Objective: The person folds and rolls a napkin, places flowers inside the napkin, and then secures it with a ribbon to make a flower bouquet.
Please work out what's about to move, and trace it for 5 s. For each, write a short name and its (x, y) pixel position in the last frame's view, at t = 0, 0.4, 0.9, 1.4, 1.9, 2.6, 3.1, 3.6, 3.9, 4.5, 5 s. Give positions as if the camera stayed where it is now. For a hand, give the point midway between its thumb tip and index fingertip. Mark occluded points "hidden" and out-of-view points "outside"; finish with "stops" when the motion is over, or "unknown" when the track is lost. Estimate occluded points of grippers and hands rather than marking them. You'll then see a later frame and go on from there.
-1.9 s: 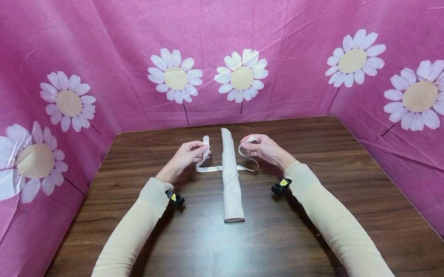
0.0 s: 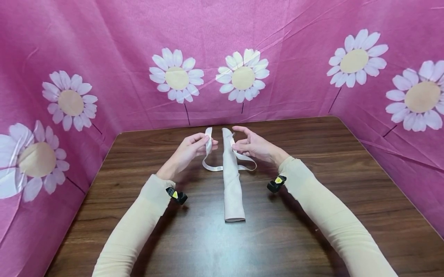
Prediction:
cream satin ribbon: (221, 168) (221, 168) (221, 168) (226, 161) (227, 162) (229, 159) (228, 151) (227, 155) (228, 155) (231, 162) (231, 163)
left hand: (215, 140) (218, 140) (218, 141) (219, 142) (218, 142) (215, 138) (215, 140) (218, 148) (223, 151) (232, 158) (233, 160)
right hand: (237, 138) (234, 140) (229, 142) (227, 144) (226, 145) (230, 143) (235, 142) (241, 147) (242, 146) (237, 151) (238, 154)

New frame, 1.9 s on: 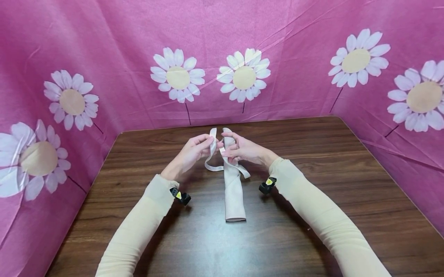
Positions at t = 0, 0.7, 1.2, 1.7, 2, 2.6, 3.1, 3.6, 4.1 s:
cream satin ribbon: (228, 162) (230, 159) (228, 151) (228, 154) (229, 155) (232, 162) stops
left hand: (219, 141) (216, 138) (216, 140) (219, 147) (224, 150) (233, 157) (234, 160) (234, 162) (232, 156)
right hand: (227, 144) (231, 143) (236, 142) (242, 147) (243, 146) (238, 150) (239, 154) (238, 156) (240, 153)

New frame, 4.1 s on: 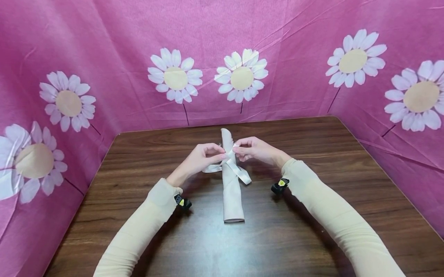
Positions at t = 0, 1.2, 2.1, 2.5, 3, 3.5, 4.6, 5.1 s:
left hand: (230, 156) (219, 150) (217, 145) (213, 151) (213, 166) (214, 181) (222, 197) (221, 192)
right hand: (238, 153) (244, 152) (246, 146) (249, 147) (251, 146) (250, 146) stops

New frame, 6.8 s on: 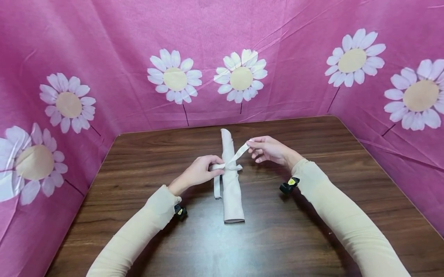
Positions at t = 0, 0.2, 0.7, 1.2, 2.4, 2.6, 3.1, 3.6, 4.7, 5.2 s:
cream satin ribbon: (228, 165) (228, 163) (229, 160) (229, 160) (230, 158) (229, 155) (229, 154) (229, 154) (233, 164) (232, 164)
left hand: (228, 170) (228, 168) (228, 162) (229, 163) (227, 155) (224, 152) (219, 154) (221, 157) (213, 169) (208, 169)
right hand: (252, 145) (252, 145) (255, 145) (255, 146) (256, 145) (256, 145) (260, 145) (264, 145) (285, 151) (289, 155)

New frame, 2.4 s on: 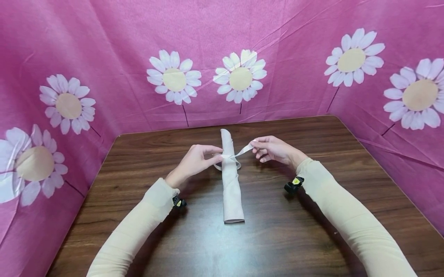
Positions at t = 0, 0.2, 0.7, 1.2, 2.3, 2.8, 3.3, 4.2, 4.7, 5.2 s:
cream satin ribbon: (230, 158) (229, 156) (229, 154) (229, 154) (233, 164) (231, 164) stops
left hand: (227, 155) (224, 152) (219, 154) (221, 157) (213, 169) (208, 169) (209, 164) (224, 168) (225, 168) (220, 170)
right hand: (255, 145) (255, 145) (260, 145) (264, 145) (285, 151) (289, 155) (284, 148) (243, 170) (243, 171) (248, 174)

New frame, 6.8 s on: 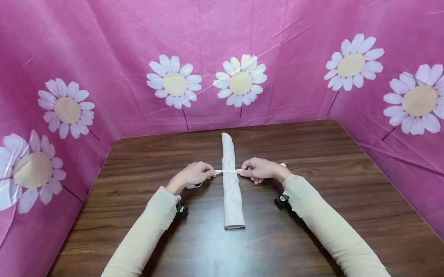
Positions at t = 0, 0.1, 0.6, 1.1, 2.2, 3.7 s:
left hand: (218, 176) (218, 176) (218, 178) (206, 186) (221, 212) (224, 230)
right hand: (247, 177) (247, 177) (251, 180) (266, 178) (251, 195) (256, 201)

